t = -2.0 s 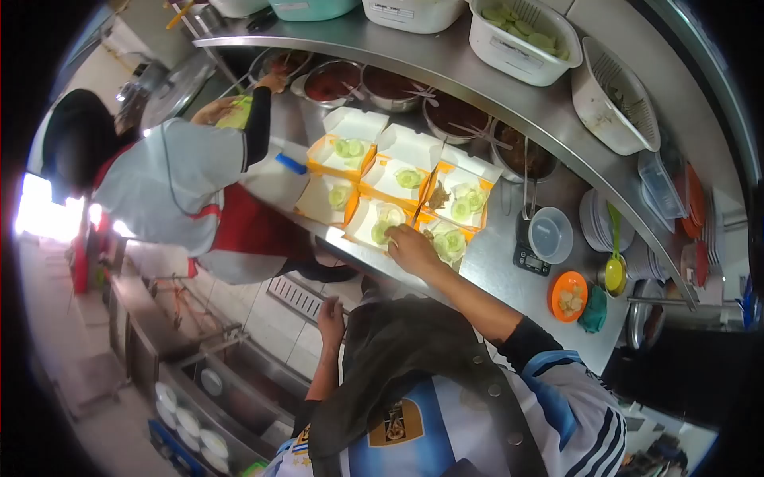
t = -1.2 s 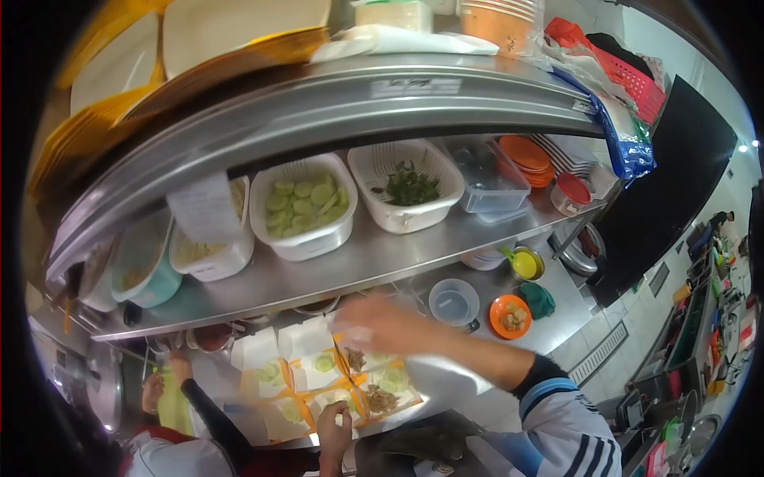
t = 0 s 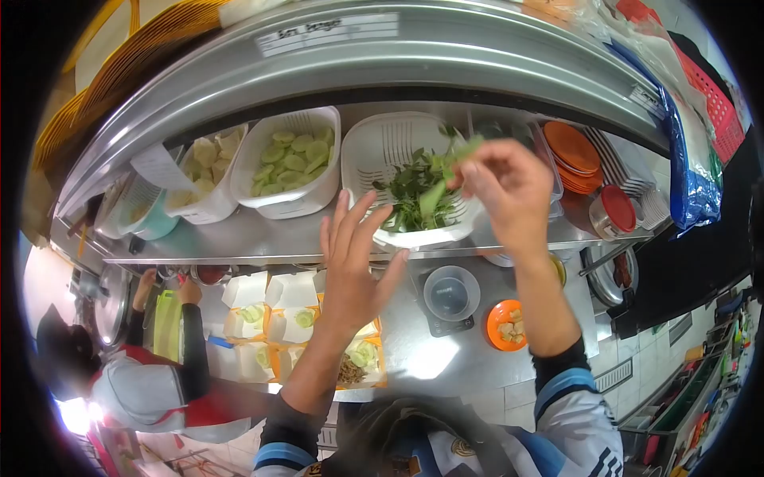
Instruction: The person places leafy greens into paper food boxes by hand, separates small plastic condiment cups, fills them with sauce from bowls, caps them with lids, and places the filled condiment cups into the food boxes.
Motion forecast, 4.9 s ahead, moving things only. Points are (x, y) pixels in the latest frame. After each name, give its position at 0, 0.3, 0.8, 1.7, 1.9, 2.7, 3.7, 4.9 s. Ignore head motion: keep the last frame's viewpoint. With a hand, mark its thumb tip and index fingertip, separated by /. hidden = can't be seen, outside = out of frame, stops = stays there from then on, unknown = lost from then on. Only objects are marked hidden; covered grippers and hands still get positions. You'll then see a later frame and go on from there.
white plastic basket of basil: (412, 179) (412, 179) (412, 179) (412, 179) (412, 179) (420, 375) (431, 367) (427, 371)
basil sprig: (451, 167) (342, 309) (313, 365) (411, 352) hidden hidden hidden hidden
basil sprig: hidden hidden hidden hidden hidden hidden (440, 372) (363, 351)
left hand: (395, 253)/(388, 209) (350, 348)/(320, 305) (307, 369)/(306, 361) (410, 362)/(409, 349) (397, 325)/(388, 296) (403, 435)/(410, 424) (431, 421)/(435, 410) (356, 363)/(351, 344)
right hand: (458, 172)/(458, 165) (361, 316)/(359, 303) (321, 365)/(320, 361) (418, 356)/(417, 354) (465, 347)/(461, 342) (455, 347)/(433, 334) (447, 378)/(445, 371) (368, 357)/(367, 350)

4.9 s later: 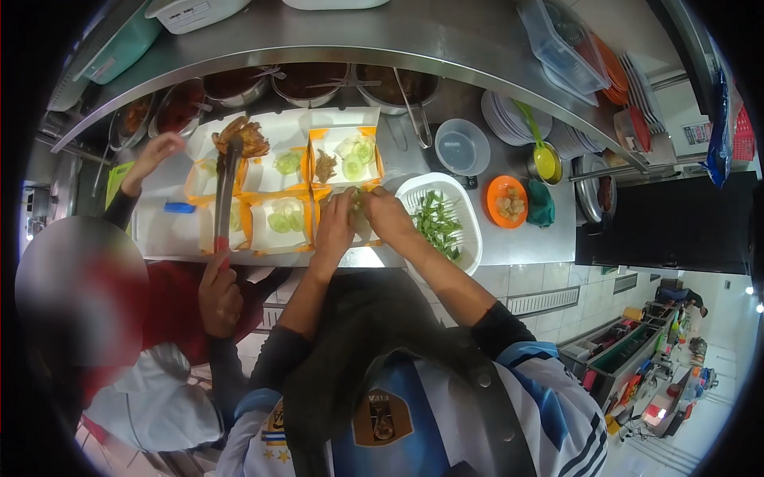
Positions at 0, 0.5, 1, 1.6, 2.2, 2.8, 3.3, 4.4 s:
cabbage leaf with cucumber slices: (356, 156) (356, 156) (356, 156) (356, 156) (352, 167) (360, 152) (363, 153) (383, 163)
left hand: (353, 215)/(351, 189) (393, 269)/(394, 261) (368, 253)/(368, 244) (328, 204)/(324, 190) (324, 198)/(323, 194) (333, 196)/(338, 182) (359, 250)/(356, 241) (363, 264)/(353, 257)
right hand: (369, 207)/(366, 199) (451, 233)/(448, 224) (438, 196)/(437, 191) (390, 171)/(374, 165) (353, 160)/(343, 157) (366, 152)/(362, 130) (366, 162)/(365, 140) (382, 162)/(382, 148)

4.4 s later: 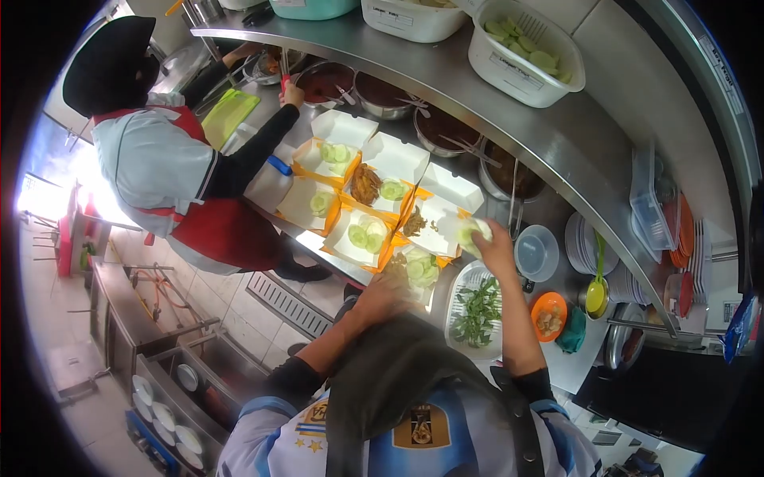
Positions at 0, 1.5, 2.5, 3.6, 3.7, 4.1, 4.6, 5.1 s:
cabbage leaf with cucumber slices: (473, 235) (476, 292) (454, 227) stops
basil sprig: hidden hidden hidden (513, 302) (510, 298) (508, 308) (496, 301) (491, 302)
left hand: (411, 306)/(406, 297) (408, 277)/(410, 272) (413, 290)/(415, 286) (433, 332)/(434, 328) (432, 333)/(435, 328) (431, 334)/(433, 329) (434, 330)/(437, 323) (442, 286)/(456, 281)
right hand: (474, 234)/(479, 222) (476, 291)/(482, 278) (503, 299)/(501, 298) (518, 308)/(520, 303) (518, 305)/(518, 300) (516, 299)/(517, 293) (497, 307)/(498, 297) (491, 309)/(492, 302)

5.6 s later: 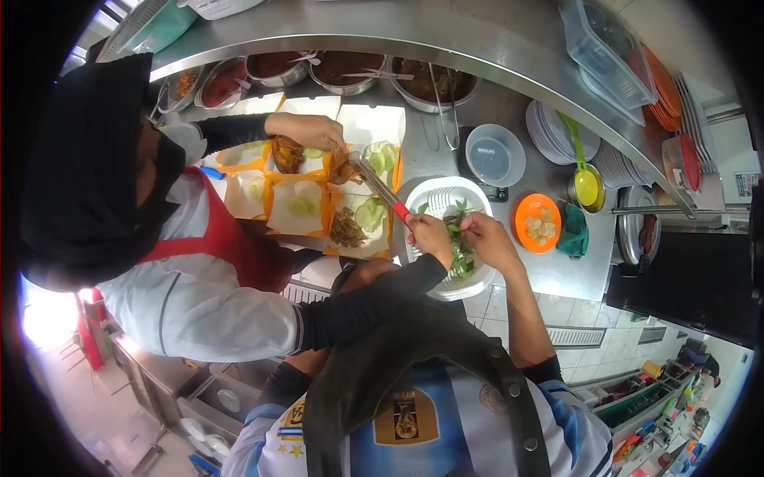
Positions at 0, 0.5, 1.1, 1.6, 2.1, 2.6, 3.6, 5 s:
basil sprig: (457, 223) (470, 216) (468, 216) (440, 250) (393, 248) (388, 213) (380, 152) (387, 153)
left hand: (405, 233)/(398, 229) (403, 263)/(400, 260) (343, 245)/(375, 244) (366, 255)/(392, 249) (393, 260)/(390, 255) (385, 268)/(382, 250) (344, 258)/(345, 246) (432, 239)/(437, 222)
right hand: (467, 234)/(463, 226) (478, 228)/(476, 210) (478, 226)/(477, 210) (449, 251)/(446, 239) (400, 259)/(398, 243) (390, 266)/(378, 254) (395, 160)/(391, 157) (452, 233)/(451, 216)

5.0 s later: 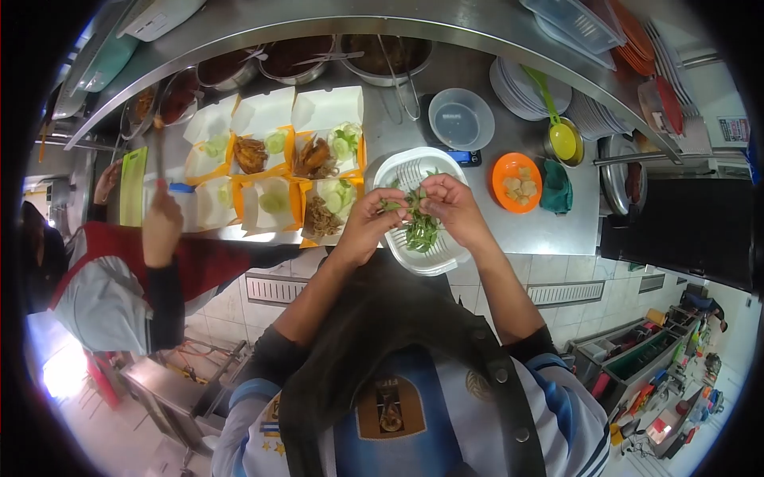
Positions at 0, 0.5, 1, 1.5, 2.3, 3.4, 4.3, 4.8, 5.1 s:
basil sprig: (408, 203) (389, 211) (362, 215) (272, 197) (268, 200) (280, 182) stops
basil sprig: hidden hidden hidden hidden hidden hidden (430, 232) (361, 194) (281, 154)
left hand: (403, 214)/(406, 196) (384, 223)/(379, 193) (359, 222)/(355, 206) (285, 241)/(283, 230) (271, 213)/(254, 197) (284, 203)/(268, 191) (349, 236)/(351, 227) (350, 201)/(351, 191) (276, 196)/(271, 188)
right hand: (424, 205)/(420, 188) (407, 208)/(403, 194) (370, 210)/(366, 201) (268, 195)/(264, 193) (271, 199)/(272, 195) (446, 218)/(440, 208) (437, 237)/(437, 233) (359, 206)/(358, 200) (278, 152)/(278, 149)

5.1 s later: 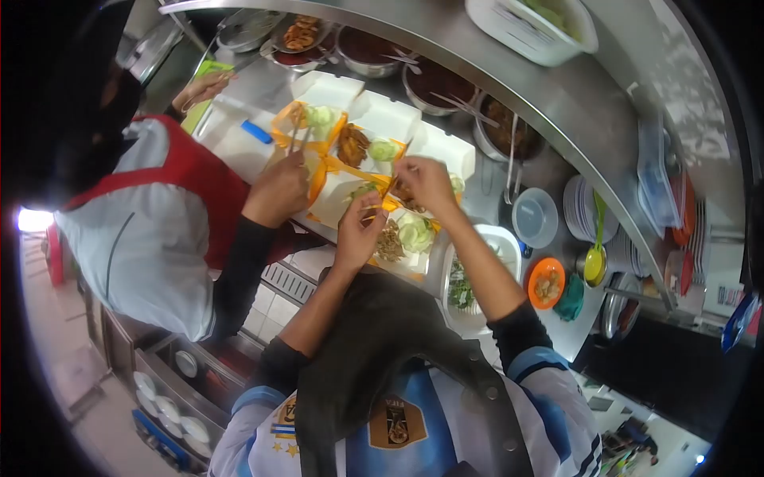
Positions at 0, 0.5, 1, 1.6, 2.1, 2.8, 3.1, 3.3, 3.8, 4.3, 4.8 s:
basil sprig: (395, 171) hidden hidden (386, 141) stops
basil sprig: hidden hidden hidden hidden hidden hidden (469, 282) (464, 285) (499, 283) (491, 271) hidden
left hand: (384, 209)/(380, 199) (359, 228)/(353, 215) (356, 227)/(353, 214) (363, 240)/(362, 226) (421, 204)/(425, 194) (486, 257)/(492, 249) (487, 248)/(490, 238) (483, 246)/(487, 236) (497, 286)/(500, 277) (483, 269)/(485, 262) (316, 201)/(315, 192)
right hand: (402, 170)/(400, 167) (389, 135)/(391, 137) (392, 137)/(391, 137) (390, 137)/(384, 135) (490, 265)/(484, 261) (501, 276)/(503, 265) (471, 296)/(473, 285) (467, 294)/(468, 288) (495, 290)/(500, 283) (485, 278)/(486, 265) (336, 182)/(334, 175)

